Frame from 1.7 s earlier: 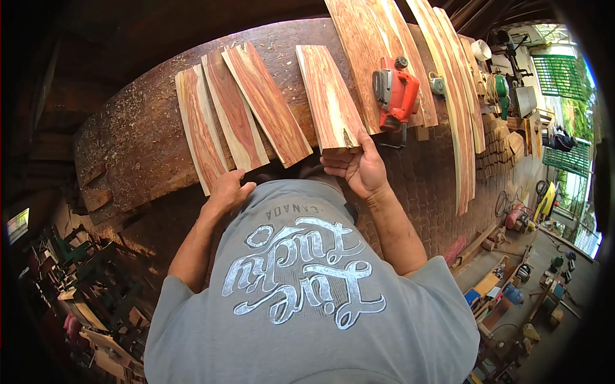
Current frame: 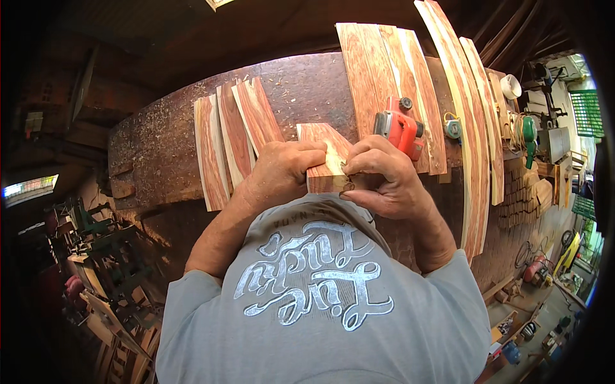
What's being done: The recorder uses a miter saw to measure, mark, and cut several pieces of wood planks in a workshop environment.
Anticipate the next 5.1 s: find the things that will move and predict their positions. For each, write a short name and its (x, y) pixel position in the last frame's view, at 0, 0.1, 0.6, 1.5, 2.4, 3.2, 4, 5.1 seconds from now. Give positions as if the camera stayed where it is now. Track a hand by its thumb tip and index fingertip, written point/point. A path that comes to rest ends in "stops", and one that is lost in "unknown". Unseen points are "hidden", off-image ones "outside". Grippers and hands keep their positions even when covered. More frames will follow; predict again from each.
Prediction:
short reddish wood plank with a pale streak and knot: (325, 154) (330, 159) (354, 161) (326, 152) (335, 146) (332, 157) stops
left hand: (326, 181)/(322, 161) (327, 185)/(323, 169) (329, 183)/(324, 165) (326, 173)/(324, 157) (248, 206)/(243, 198) (276, 145)/(276, 140) (291, 194)/(284, 192) (406, 241)/(407, 236)
right hand: (347, 190)/(352, 166) (353, 200)/(359, 178) (346, 182)/(353, 157) (332, 207)/(352, 149) (333, 160)/(347, 134) (345, 233)/(359, 217) (366, 269)/(367, 270) (356, 284)/(353, 283)

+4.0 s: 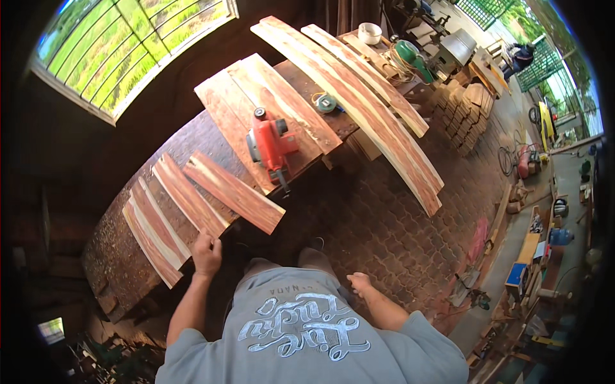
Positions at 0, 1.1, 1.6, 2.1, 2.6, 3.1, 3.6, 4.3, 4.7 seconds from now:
left hand: (218, 241)/(212, 242) (350, 226)/(350, 221) (389, 222)/(386, 215) (439, 225)/(435, 220) (465, 194)/(461, 190) (447, 171)/(440, 168) (443, 178)/(437, 184) (420, 137)/(420, 144) (444, 179)/(443, 190)
right hand: (347, 275)/(350, 275) (353, 294)/(351, 295) (374, 290)/(372, 291) (427, 282)/(427, 285) (465, 247)/(463, 248) (464, 224)/(462, 228) (482, 168)/(484, 169) (449, 116)/(452, 117) (439, 103)/(442, 105)

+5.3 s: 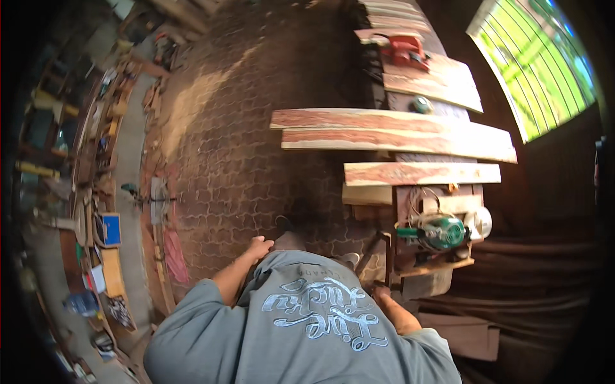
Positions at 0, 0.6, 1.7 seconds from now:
left hand: (272, 244)/(266, 243) (243, 233)/(239, 234) (203, 194)/(201, 197)
right hand: (370, 285)/(373, 286) (319, 205)/(320, 206) (265, 126)/(270, 126)

